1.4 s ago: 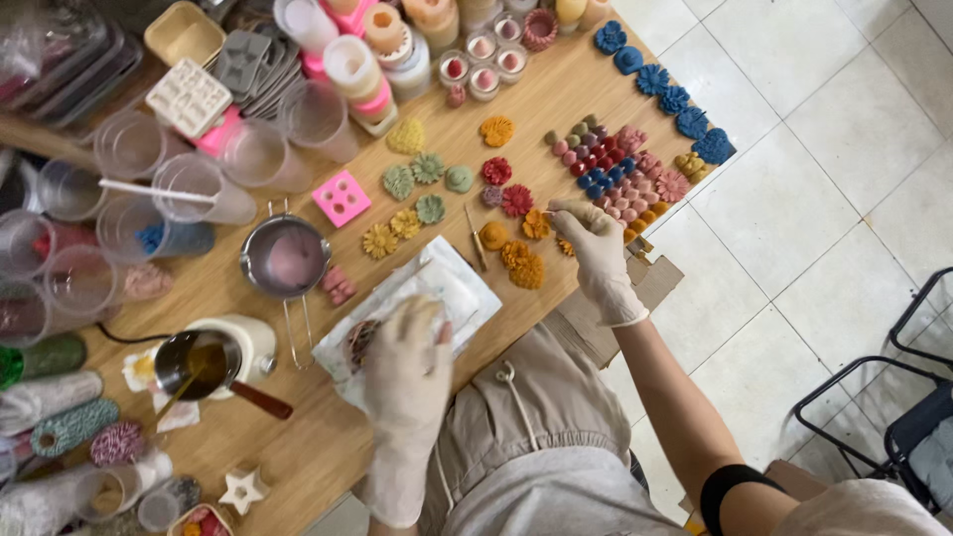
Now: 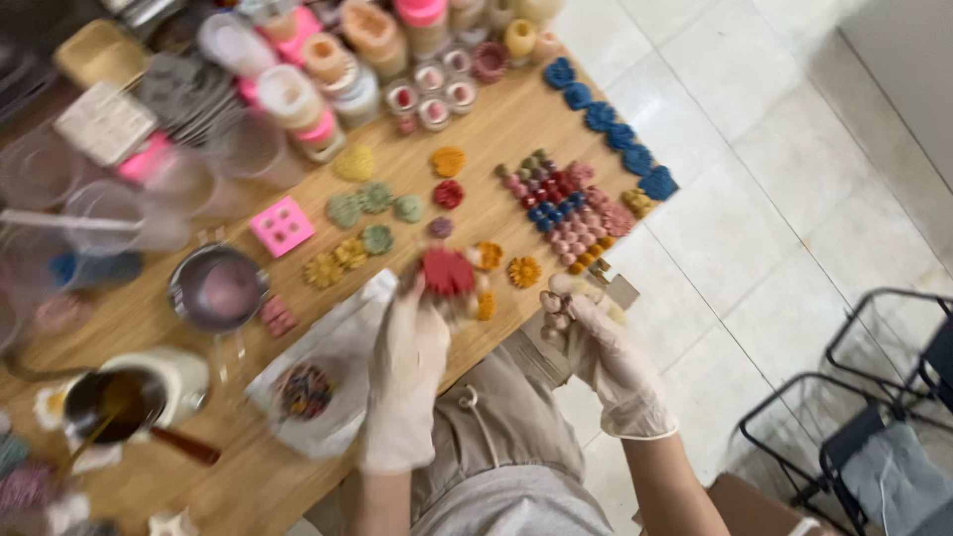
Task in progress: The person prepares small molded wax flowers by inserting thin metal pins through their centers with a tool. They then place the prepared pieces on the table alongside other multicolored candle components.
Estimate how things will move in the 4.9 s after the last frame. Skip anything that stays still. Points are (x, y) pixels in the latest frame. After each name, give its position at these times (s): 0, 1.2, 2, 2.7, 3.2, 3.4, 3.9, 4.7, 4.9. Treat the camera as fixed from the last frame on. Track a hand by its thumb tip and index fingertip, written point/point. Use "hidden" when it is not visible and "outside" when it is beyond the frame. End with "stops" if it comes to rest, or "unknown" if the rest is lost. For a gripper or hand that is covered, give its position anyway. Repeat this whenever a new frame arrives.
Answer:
large red wax daisy: (447, 272) outside outside outside outside outside outside outside outside
thin wick pin with metal base: (555, 296) outside outside outside outside outside outside outside outside
left hand: (421, 277)/(441, 254) outside outside outside outside outside outside outside outside
right hand: (582, 300)/(558, 287) outside outside outside outside outside outside outside (346, 526)/(331, 535)

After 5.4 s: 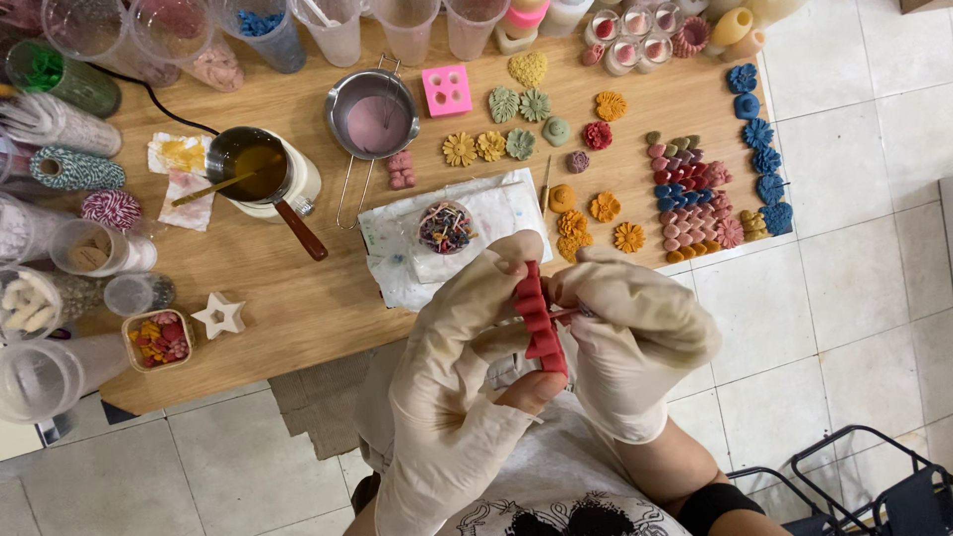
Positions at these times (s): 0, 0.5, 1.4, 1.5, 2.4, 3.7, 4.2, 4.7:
large red wax daisy: (539, 317) (549, 317) (562, 325) (562, 321) (566, 331) (564, 340) (581, 357) (566, 367)
thin wick pin with metal base: (566, 313) (577, 306) hidden hidden hidden (583, 334) (598, 348) (596, 366)
left hand: (564, 388)/(510, 265) (570, 384)/(521, 264) (588, 390)/(532, 288) (590, 392)/(532, 288) (591, 403)/(533, 299) (602, 423)/(530, 292) (612, 444)/(550, 320) (588, 459)/(536, 298)
right hand: (570, 316)/(581, 313) (588, 318)/(606, 302) (585, 311)/(577, 321) (586, 310)/(583, 318) (592, 322)/(591, 329) (607, 338)/(616, 331) (623, 355)/(621, 340) (632, 376)/(641, 333)

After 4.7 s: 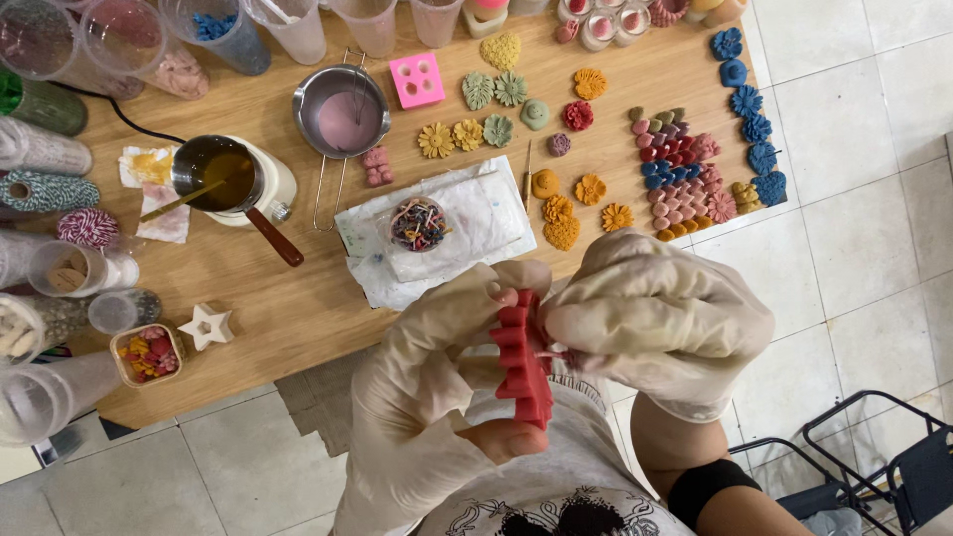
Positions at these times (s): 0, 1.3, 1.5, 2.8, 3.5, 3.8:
large red wax daisy: (523, 359) (498, 335) (498, 338) (525, 333) (532, 336) (532, 336)
thin wick pin with metal base: (554, 356) (525, 325) hidden hidden hidden hidden
left hand: (549, 452)/(488, 290) (526, 414)/(471, 292) (536, 412)/(474, 307) (564, 396)/(493, 297) (572, 405)/(510, 303) (570, 406)/(505, 310)
right hand: (593, 364)/(597, 319) (536, 336)/(556, 298) (540, 342)/(541, 302) (595, 325)/(569, 286) (581, 376)/(566, 338) (602, 348)/(576, 321)

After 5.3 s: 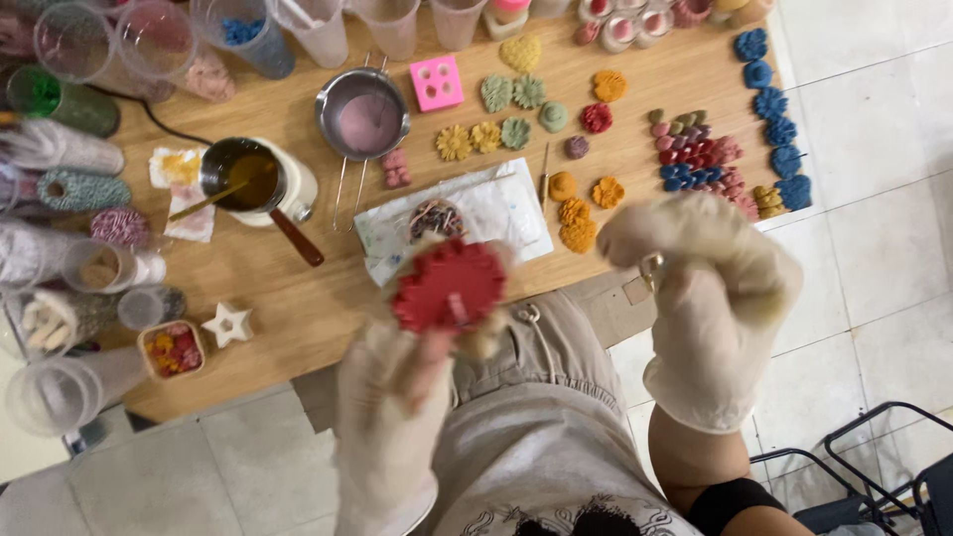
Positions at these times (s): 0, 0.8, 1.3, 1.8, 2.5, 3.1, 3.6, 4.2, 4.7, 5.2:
large red wax daisy: (448, 287) (378, 300) (399, 299) (428, 321) (453, 341) (449, 341) (447, 340) (435, 346) (428, 343) (429, 340)
thin wick pin with metal base: (457, 311) (388, 323) (406, 323) (438, 347) (462, 369) (454, 368) (456, 367) (446, 372) (440, 371) (435, 367)
wooden-handled awl: (543, 177) (549, 162) (578, 163) (781, 361) (650, 315) (646, 314) (656, 330) (664, 405) (657, 410) (634, 435)
left hand: (440, 325)/(471, 266) (306, 340)/(385, 261) (320, 325)/(394, 252) (348, 361)/(435, 272) (371, 389)/(443, 289) (375, 398)/(440, 293) (378, 396)/(432, 297) (375, 418)/(413, 297) (367, 415)/(407, 294) (370, 411)/(414, 298)
right hand: (640, 255)/(630, 252) (546, 185)/(552, 182) (575, 164)/(587, 135) (775, 364)/(698, 358) (652, 331)/(608, 321) (637, 353)/(601, 317) (656, 373)/(593, 343) (528, 359)/(598, 377) (510, 355)/(524, 371) (534, 368)/(556, 392)

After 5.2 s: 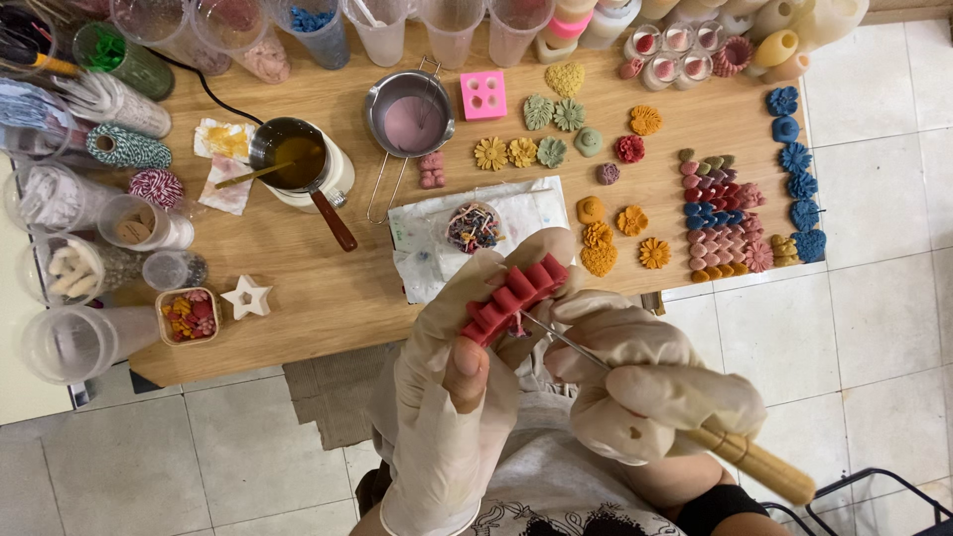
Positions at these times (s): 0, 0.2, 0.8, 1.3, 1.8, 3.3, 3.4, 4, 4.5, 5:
large red wax daisy: (515, 298) (515, 299) (463, 252) (413, 256) (490, 259) (514, 266) (514, 266) (520, 267) (495, 236) (487, 239)
wooden-handled awl: (682, 420) (670, 429) (618, 285) (662, 219) hidden hidden hidden hidden hidden hidden
left hand: (464, 350)/(497, 263) (471, 355)/(498, 261) (456, 279)/(416, 196) (409, 307)/(422, 225) (508, 302)/(471, 223) (540, 303)/(507, 225) (540, 302)/(506, 224) (547, 308)/(515, 225) (502, 275)/(483, 205) (478, 246)/(474, 226)
right hand: (590, 348)/(606, 375) (582, 373)/(609, 385) (638, 308)/(604, 285) (677, 217)/(657, 211) (573, 227)/(572, 206) (534, 262)/(533, 240) (537, 261)/(534, 239) (538, 252)/(538, 235) (552, 251)/(546, 211) (515, 245)/(510, 219)

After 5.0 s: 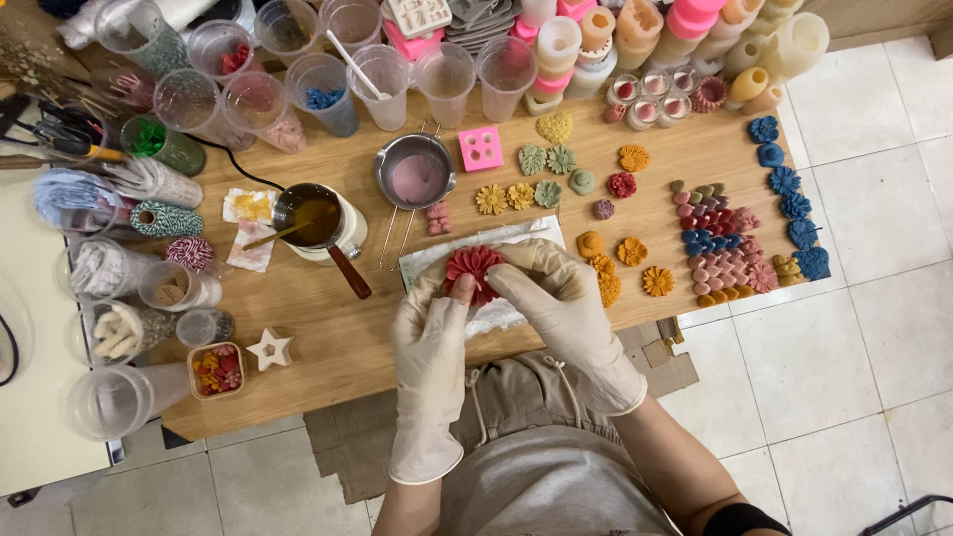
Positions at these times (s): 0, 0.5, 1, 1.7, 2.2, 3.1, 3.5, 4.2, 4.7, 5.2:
large red wax daisy: (475, 274) (479, 276) (488, 267) (551, 270) (753, 257) (736, 186) (728, 190) stops
left hand: (467, 280)/(463, 263) (471, 283)/(464, 268) (466, 272)/(471, 260) (543, 292)/(536, 264) (582, 294)/(579, 282) (531, 311)/(527, 294) (531, 314)/(525, 295) (502, 300)/(505, 289) (422, 309)/(428, 290) (368, 319)/(369, 288)
right hand: (503, 277)/(497, 255) (505, 276)/(501, 264) (506, 309)/(517, 229) (566, 303)/(588, 238) (743, 264)/(759, 240) (756, 192)/(748, 164) (810, 157)/(810, 142) (620, 278)/(617, 266) (630, 188)/(647, 177) (597, 191)/(619, 186)

